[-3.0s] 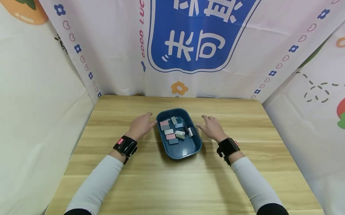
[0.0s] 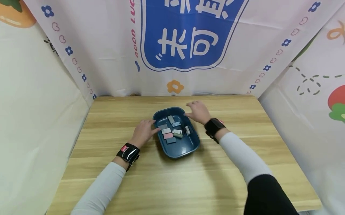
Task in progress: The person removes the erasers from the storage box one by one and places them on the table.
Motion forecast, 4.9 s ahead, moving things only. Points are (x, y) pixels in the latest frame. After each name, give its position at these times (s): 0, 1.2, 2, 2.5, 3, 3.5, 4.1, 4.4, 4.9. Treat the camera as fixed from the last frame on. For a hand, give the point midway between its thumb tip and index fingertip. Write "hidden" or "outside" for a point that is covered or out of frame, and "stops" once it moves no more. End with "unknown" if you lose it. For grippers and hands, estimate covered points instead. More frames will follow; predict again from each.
blue-gray eraser: (163, 127) (165, 119) (200, 127) (222, 132) stops
gray-green eraser: (171, 119) (171, 119) (171, 119) (171, 119) (169, 117) (167, 115) (218, 118) (218, 118) (218, 121)
right hand: (181, 111) (159, 119) (216, 130) (198, 108) (161, 120) (162, 116) (212, 118) (212, 118) (167, 118)

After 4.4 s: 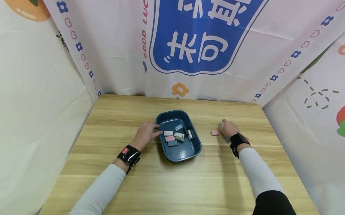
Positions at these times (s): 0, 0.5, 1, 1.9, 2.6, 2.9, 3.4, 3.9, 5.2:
light blue eraser: (178, 127) (178, 127) (178, 127) (178, 127) (178, 127) (184, 126) (192, 124) (201, 121) (204, 130)
right hand: (216, 123) (171, 121) (161, 131) (206, 125) (177, 120) (170, 127) (171, 122) (196, 120) (163, 133)

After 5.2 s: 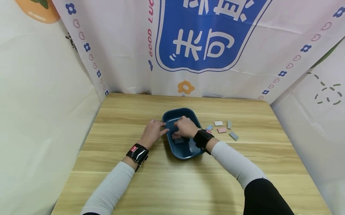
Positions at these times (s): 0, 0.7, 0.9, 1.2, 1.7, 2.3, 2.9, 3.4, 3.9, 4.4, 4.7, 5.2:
pink eraser: (176, 136) (178, 126) (178, 122) (213, 122) (224, 139) (226, 141) stops
dark blue eraser: (178, 141) (178, 141) (178, 141) (178, 141) (178, 141) (178, 141) (181, 134) (183, 127) (217, 132) (214, 135) (215, 138) (215, 138)
right hand: (170, 131) (169, 134) (173, 125) (205, 124) (219, 138) (202, 122) (170, 141) (178, 129) (210, 132) (207, 134) (204, 123) (177, 131)

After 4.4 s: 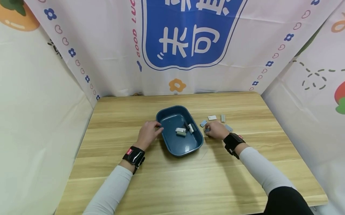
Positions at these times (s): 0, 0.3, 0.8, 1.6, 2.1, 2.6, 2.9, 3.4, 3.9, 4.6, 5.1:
white sleeved eraser: (181, 130) (181, 130) hidden hidden hidden (181, 121) (220, 112) hidden hidden (234, 130) (234, 130)
left hand: (158, 127) (158, 127) (157, 128) (157, 128) (157, 128) (157, 127) (157, 127) (157, 128) (157, 128) (167, 127) (176, 135)
right hand: (201, 130) (196, 119) (171, 129) (172, 133) (173, 137) (178, 121) (214, 115) (226, 126) (205, 124) (193, 134) (191, 134)

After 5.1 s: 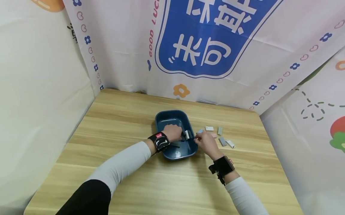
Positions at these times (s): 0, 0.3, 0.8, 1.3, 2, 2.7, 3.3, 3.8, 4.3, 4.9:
black rectangular eraser: (184, 131) (184, 131) (184, 131) (184, 131) (184, 131) hidden hidden (149, 110) (145, 120) (145, 120)
left hand: (175, 138) (174, 141) (174, 135) (137, 128) (156, 112) (182, 133) (180, 124) (147, 112) (143, 119) (183, 131)

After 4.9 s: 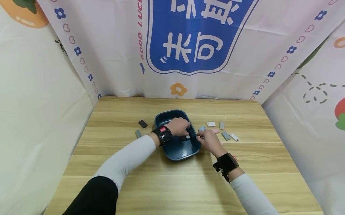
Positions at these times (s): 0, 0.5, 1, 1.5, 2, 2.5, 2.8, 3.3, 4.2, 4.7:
dark blue storage box: (177, 135) (177, 135) (177, 135) (177, 135) (177, 135) (177, 135) (177, 135) (177, 135) (183, 138) (183, 139)
white eraser: (188, 136) (173, 124) (158, 113) (151, 134) (150, 134) (150, 134) (150, 134) (150, 134) (150, 134) hidden
black oval eraser: (183, 138) (183, 138) (183, 138) (183, 138) (183, 138) (183, 138) hidden hidden (144, 151) (141, 153)
left hand: (182, 131) (183, 135) (155, 116) (146, 134) (147, 128) (178, 130) (182, 139) (181, 137) (140, 151) (152, 135)
right hand: (192, 137) (191, 137) (192, 137) (192, 137) (192, 137) (191, 137) (191, 137) (191, 137) (198, 141) (198, 141)

